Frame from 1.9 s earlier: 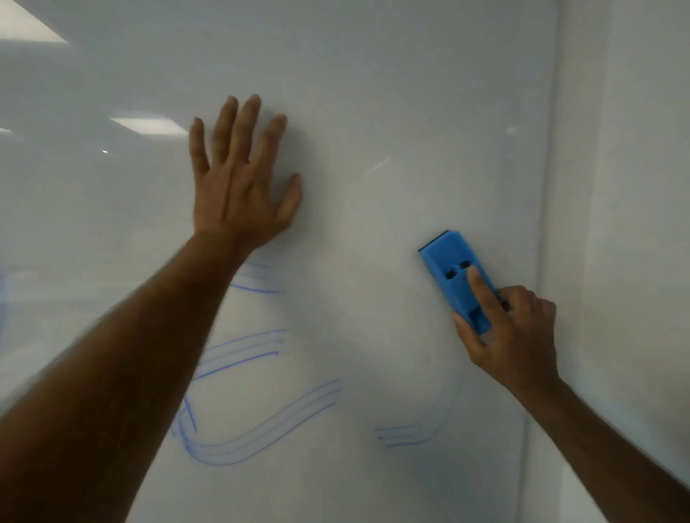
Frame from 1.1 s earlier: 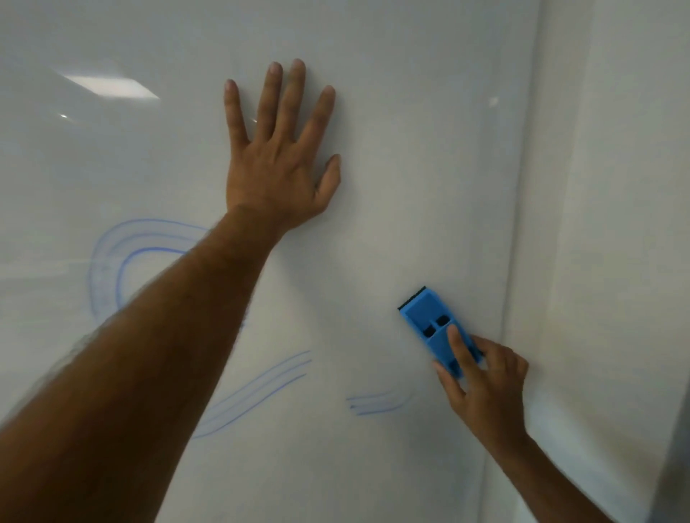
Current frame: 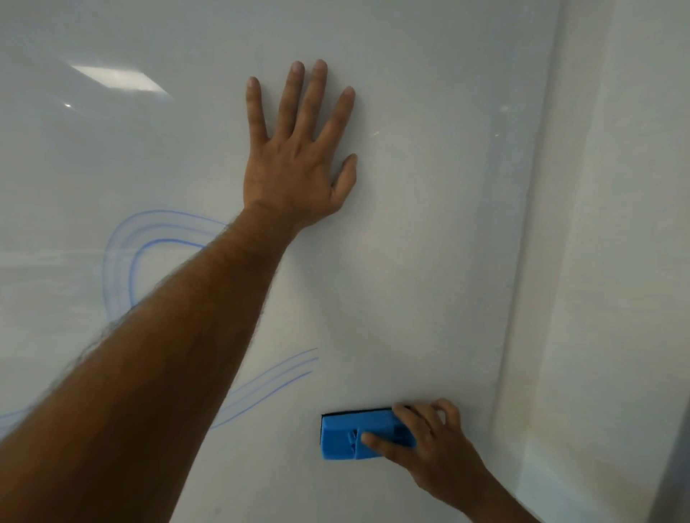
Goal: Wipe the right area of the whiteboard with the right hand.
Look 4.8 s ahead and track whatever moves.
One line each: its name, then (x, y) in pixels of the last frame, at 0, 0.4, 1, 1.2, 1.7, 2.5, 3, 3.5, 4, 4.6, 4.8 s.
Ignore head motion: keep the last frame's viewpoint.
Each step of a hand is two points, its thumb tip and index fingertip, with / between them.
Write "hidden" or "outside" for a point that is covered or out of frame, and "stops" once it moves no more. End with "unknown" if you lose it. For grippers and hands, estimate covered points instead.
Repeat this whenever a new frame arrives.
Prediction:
blue whiteboard eraser: (369, 434) (379, 347) (339, 314) (296, 391) (275, 365) (237, 419) (228, 444) (195, 425) (170, 274) (166, 418) (158, 397)
left hand: (350, 152)/(342, 83) (347, 151)/(338, 85) (264, 140)/(242, 74) (206, 128)/(175, 60) (138, 126)/(98, 54) (138, 126)/(96, 54) (138, 126)/(98, 55) (127, 126)/(93, 56) (63, 99)/(9, 18) stops
right hand: (408, 430)/(368, 422) (386, 377)/(372, 347) (348, 342)/(341, 307) (331, 395)/(292, 382) (306, 377)/(274, 358) (275, 403)/(239, 409) (269, 424)/(235, 432) (237, 413)/(196, 418) (208, 282)/(180, 254) (217, 393)/(169, 403) (213, 360)/(162, 369)

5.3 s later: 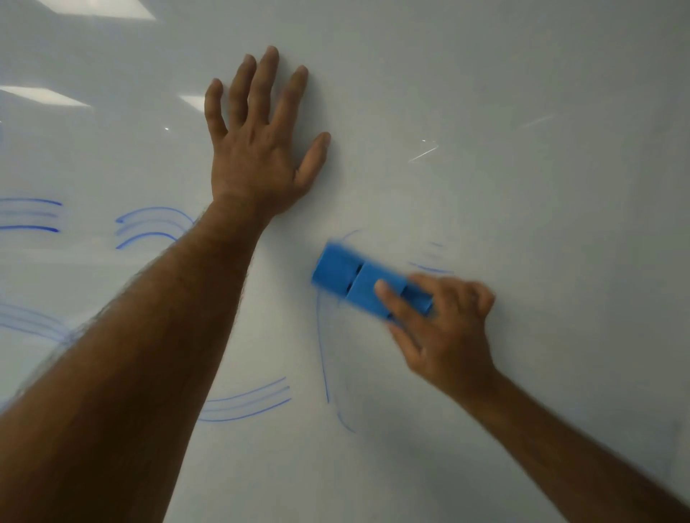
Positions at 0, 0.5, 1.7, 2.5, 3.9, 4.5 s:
blue whiteboard eraser: (372, 288) (359, 420) (398, 362) (456, 301) (360, 300) (384, 260)
right hand: (394, 310)/(385, 278) (400, 403)/(363, 403) (426, 366)/(407, 349) (443, 338)/(461, 306) (384, 315)/(373, 284) (394, 290)/(401, 250)

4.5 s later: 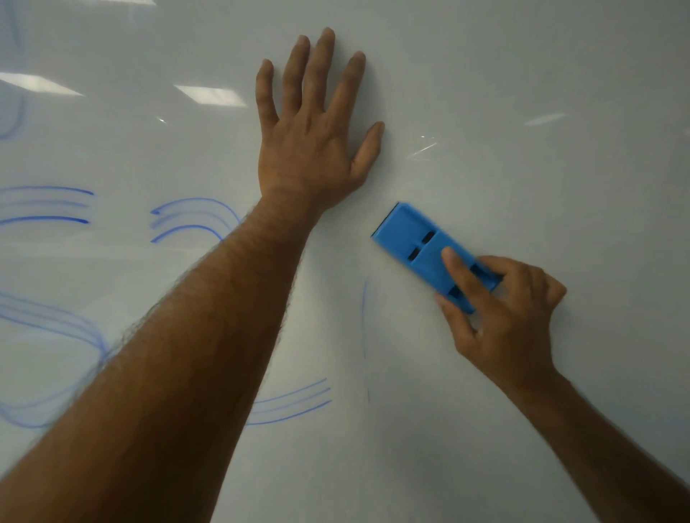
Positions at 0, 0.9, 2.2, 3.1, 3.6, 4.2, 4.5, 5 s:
blue whiteboard eraser: (436, 257) (425, 317) (417, 331) (417, 453) (420, 324) (376, 275) (270, 338) (249, 338)
left hand: (372, 120)/(346, 51) (372, 123)/(347, 52) (368, 122)/(345, 55) (370, 123)/(345, 57) (368, 123)/(343, 56) (277, 113)/(252, 54) (198, 103)/(167, 33) (185, 106)/(152, 24)
right hand: (444, 288)/(458, 246) (440, 339)/(440, 306) (453, 329)/(422, 309) (457, 445)/(414, 440) (445, 336)/(430, 307) (387, 299)/(390, 257) (311, 345)/(268, 322) (293, 334)/(248, 311)

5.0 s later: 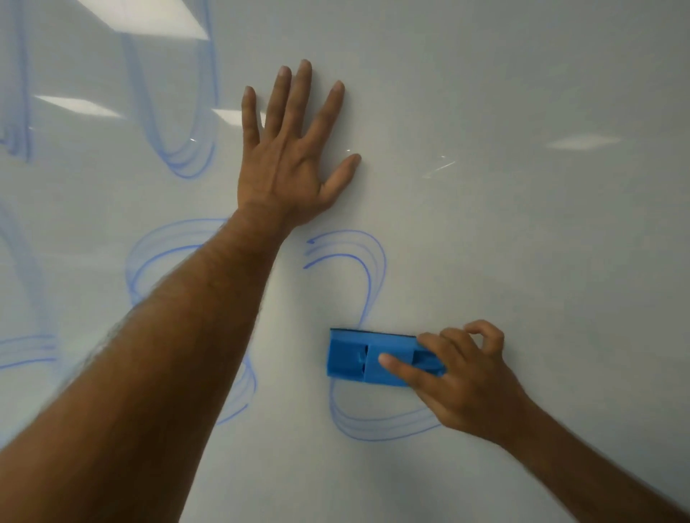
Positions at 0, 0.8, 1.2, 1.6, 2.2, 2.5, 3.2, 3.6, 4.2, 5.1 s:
blue whiteboard eraser: (387, 358) (415, 251) (411, 239) (354, 293) (370, 249) (325, 301) (326, 293) (376, 234) (356, 264) (381, 413)
left hand: (349, 151)/(329, 83) (349, 150)/(330, 83) (340, 139)/(327, 87) (335, 138)/(327, 88) stops
right hand: (422, 355)/(393, 333) (412, 293)/(418, 248) (413, 276)/(422, 229) (385, 302)/(367, 265) (383, 282)/(374, 237) (359, 318)/(330, 283) (349, 324)/(328, 284) (379, 279)/(379, 228) (366, 311)/(358, 267) (415, 423)/(381, 400)

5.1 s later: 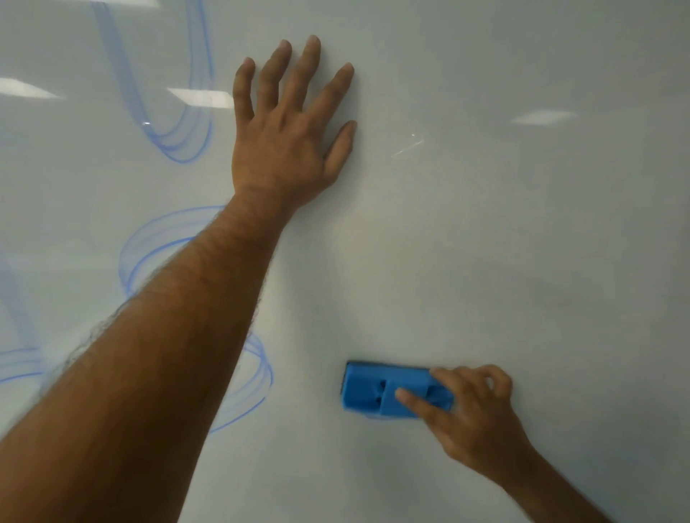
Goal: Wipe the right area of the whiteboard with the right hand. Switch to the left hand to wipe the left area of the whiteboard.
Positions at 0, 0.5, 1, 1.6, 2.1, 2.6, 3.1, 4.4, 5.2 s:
blue whiteboard eraser: (399, 391) (401, 407) (506, 372) (385, 424) (357, 450) (347, 359) (303, 177) (222, 82) outside
left hand: (342, 117)/(332, 64) (345, 120)/(332, 68) (338, 154)/(329, 101) (347, 193)/(344, 139) (347, 194)/(347, 140) (338, 205)/(334, 173) (257, 197)/(246, 138) (193, 112)/(181, 41) outside
right hand: (430, 397)/(399, 379) (425, 440)/(411, 406) (486, 402)/(515, 360) (421, 441)/(391, 415) (403, 449)/(366, 428) (390, 370)/(347, 348) (348, 188)/(319, 136) (331, 116)/(354, 54) (296, 39)/outside

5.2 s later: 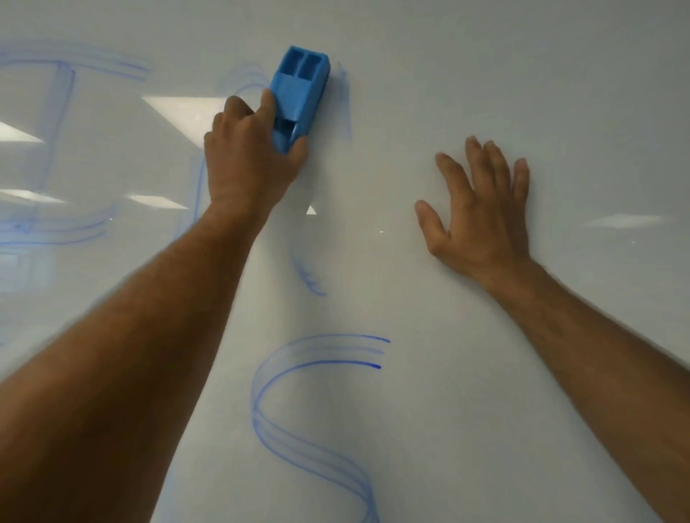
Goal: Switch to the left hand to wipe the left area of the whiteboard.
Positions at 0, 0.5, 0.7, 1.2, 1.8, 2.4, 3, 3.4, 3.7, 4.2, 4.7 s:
blue whiteboard eraser: (296, 97) (283, 63) (305, 60) (301, 50) (296, 81) (317, 202) (296, 206) (255, 146) (289, 192) (252, 83) (182, 67)
left hand: (292, 136)/(258, 95) (277, 102)/(244, 58) (313, 107)/(290, 58) (301, 89)/(269, 45) (291, 121)/(265, 75) (293, 228)/(288, 178) (276, 236)/(270, 188) (243, 182)/(222, 135) (259, 209)/(257, 159) (246, 124)/(225, 70) (196, 111)/(157, 64)
right hand: (427, 202)/(450, 156) (424, 181)/(450, 134) (425, 181)/(450, 135) (425, 181)/(450, 136) (425, 182)/(451, 138) (425, 183)/(450, 140) (425, 187)/(450, 144) (373, 217)/(400, 171) (340, 211)/(363, 166) (334, 206)/(358, 161) (331, 209)/(353, 165)

